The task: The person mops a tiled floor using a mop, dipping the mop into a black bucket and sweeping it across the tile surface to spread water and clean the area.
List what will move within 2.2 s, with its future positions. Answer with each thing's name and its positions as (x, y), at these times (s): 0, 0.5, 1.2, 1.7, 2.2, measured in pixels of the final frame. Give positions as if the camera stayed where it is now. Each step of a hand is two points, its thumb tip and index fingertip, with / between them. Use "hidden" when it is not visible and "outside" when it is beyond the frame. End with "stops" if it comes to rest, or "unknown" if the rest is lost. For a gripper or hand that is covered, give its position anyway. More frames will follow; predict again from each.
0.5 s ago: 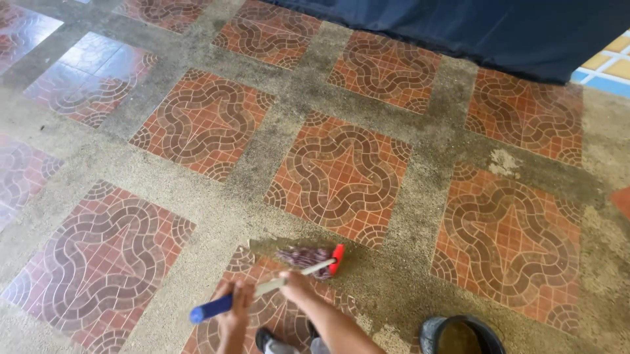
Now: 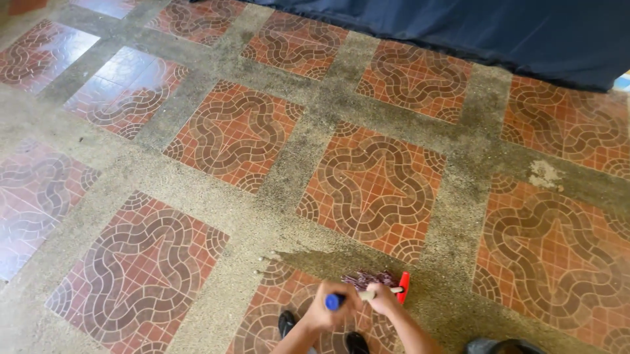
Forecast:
string mop with red head and blue grip: (379, 293) (287, 254) (365, 271) (271, 246) (366, 271)
left hand: (348, 302)/(347, 303) (210, 263)/(218, 271) (293, 269)/(296, 279) (189, 260)/(196, 277) (308, 261)/(306, 275)
right hand: (365, 290)/(366, 292) (272, 261)/(274, 266) (338, 276)/(340, 269) (256, 260)/(258, 259) (348, 269)/(352, 267)

